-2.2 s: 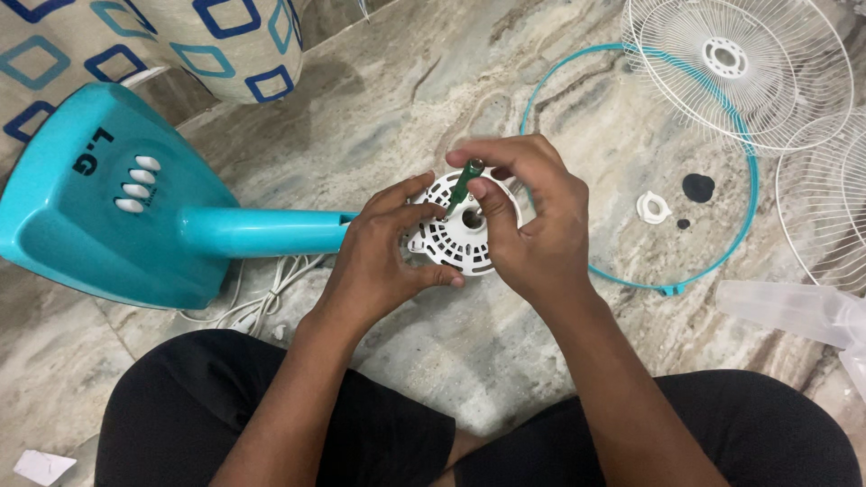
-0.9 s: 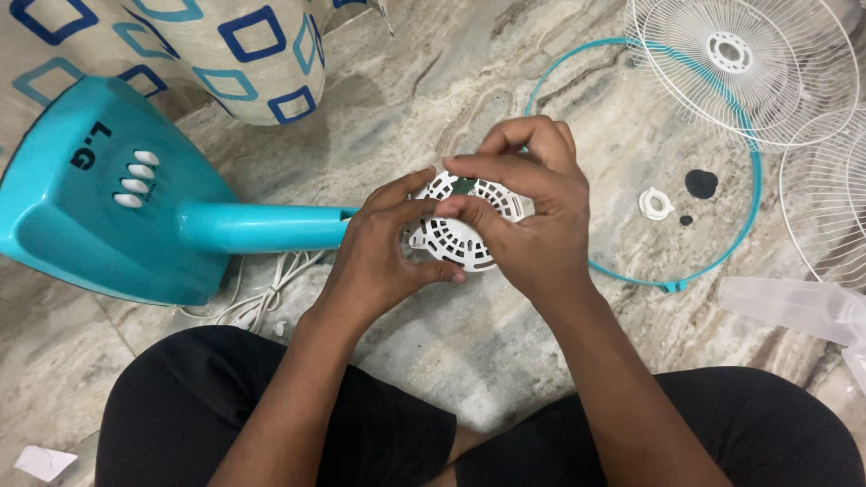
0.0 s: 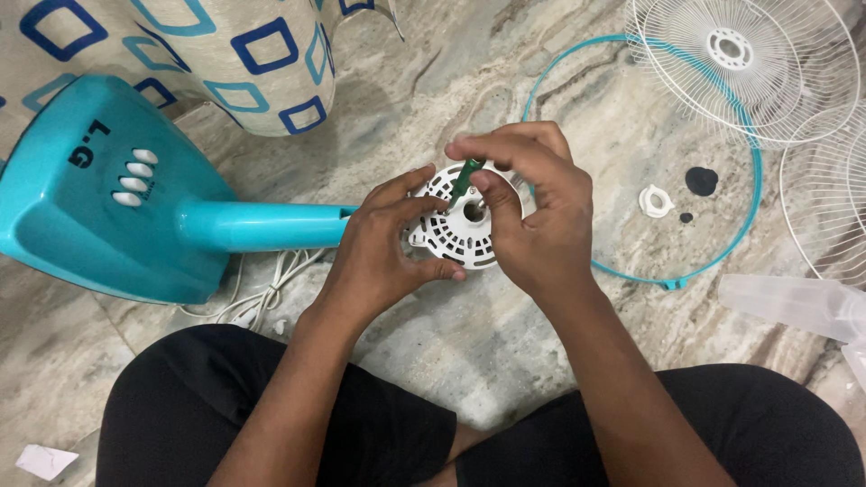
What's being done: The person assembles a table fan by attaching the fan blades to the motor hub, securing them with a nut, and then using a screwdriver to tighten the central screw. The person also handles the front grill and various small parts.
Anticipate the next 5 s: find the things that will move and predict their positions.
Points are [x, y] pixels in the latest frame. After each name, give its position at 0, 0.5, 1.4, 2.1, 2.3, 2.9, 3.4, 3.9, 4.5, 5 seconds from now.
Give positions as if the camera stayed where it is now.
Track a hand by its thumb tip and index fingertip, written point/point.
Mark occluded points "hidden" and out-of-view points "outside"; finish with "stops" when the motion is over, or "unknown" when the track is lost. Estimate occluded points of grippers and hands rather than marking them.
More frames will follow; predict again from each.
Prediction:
green-handled screwdriver: [463, 181] [462, 180] [472, 178] [487, 196] [498, 202] [556, 174] [700, 174] [723, 145] [612, 187] [600, 187]
small metal screw: hidden hidden hidden hidden hidden [463, 208] [622, 159] [668, 135] [585, 191] [583, 194]
left hand: [461, 286]/[445, 208] [462, 286]/[447, 208] [455, 262]/[447, 211] [441, 224]/[432, 208] [445, 223]/[431, 212] [459, 201]/[451, 194] [625, 137]/[592, 100] [669, 133]/[639, 122] [577, 194]/[586, 185] [577, 200]/[582, 191]
right hand: [465, 170]/[454, 143] [472, 177]/[461, 149] [483, 183]/[477, 120] [496, 181]/[493, 134] [504, 186]/[506, 141] [539, 182]/[525, 138] [629, 154]/[620, 138] [678, 138]/[674, 133] [597, 196]/[596, 193] [584, 200]/[586, 197]

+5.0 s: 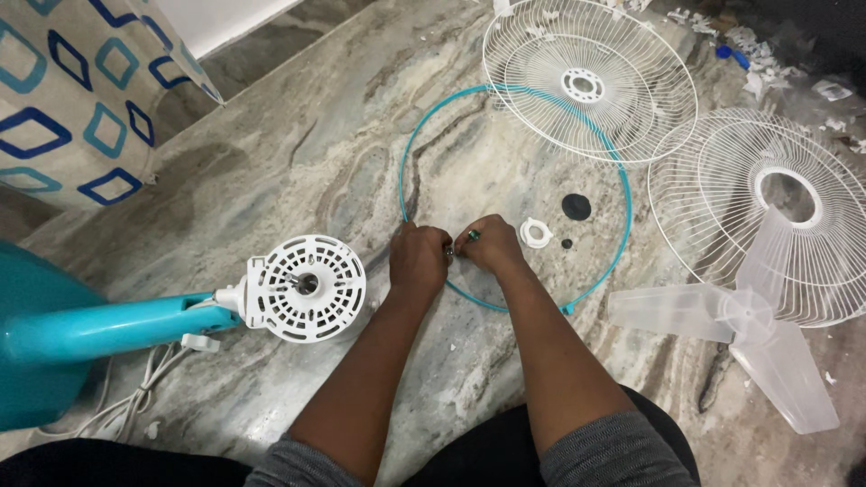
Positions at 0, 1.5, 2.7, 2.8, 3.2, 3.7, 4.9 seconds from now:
green-handled screwdriver: [472, 237] [396, 235] [315, 267] [309, 268] [296, 275] [278, 288] [282, 283]
left hand: [445, 255]/[449, 246] [312, 298]/[280, 249] [314, 342]/[271, 278] [315, 342]/[273, 279] [316, 340]/[281, 302] stops
right hand: [460, 251]/[462, 248] [384, 218]/[387, 193] [302, 277]/[311, 253] [295, 282]/[304, 254] [281, 292]/[290, 265] [255, 312]/[275, 281] [262, 301]/[242, 242]

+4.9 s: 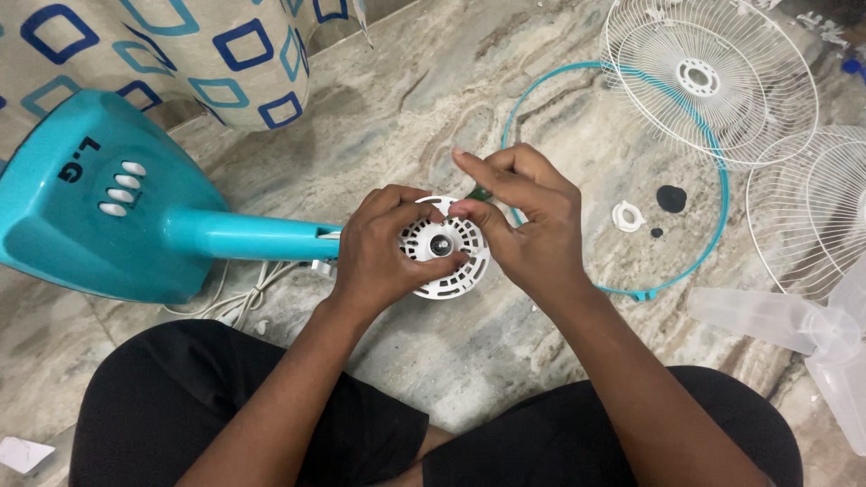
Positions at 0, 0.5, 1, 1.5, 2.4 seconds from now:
green-handled screwdriver: [476, 196] [460, 200] [454, 211] [460, 205] [462, 209]
right hand: [448, 212]/[457, 151] [453, 208]/[453, 179] [441, 221]/[442, 196] [461, 205]/[448, 184] [458, 213]/[447, 183]

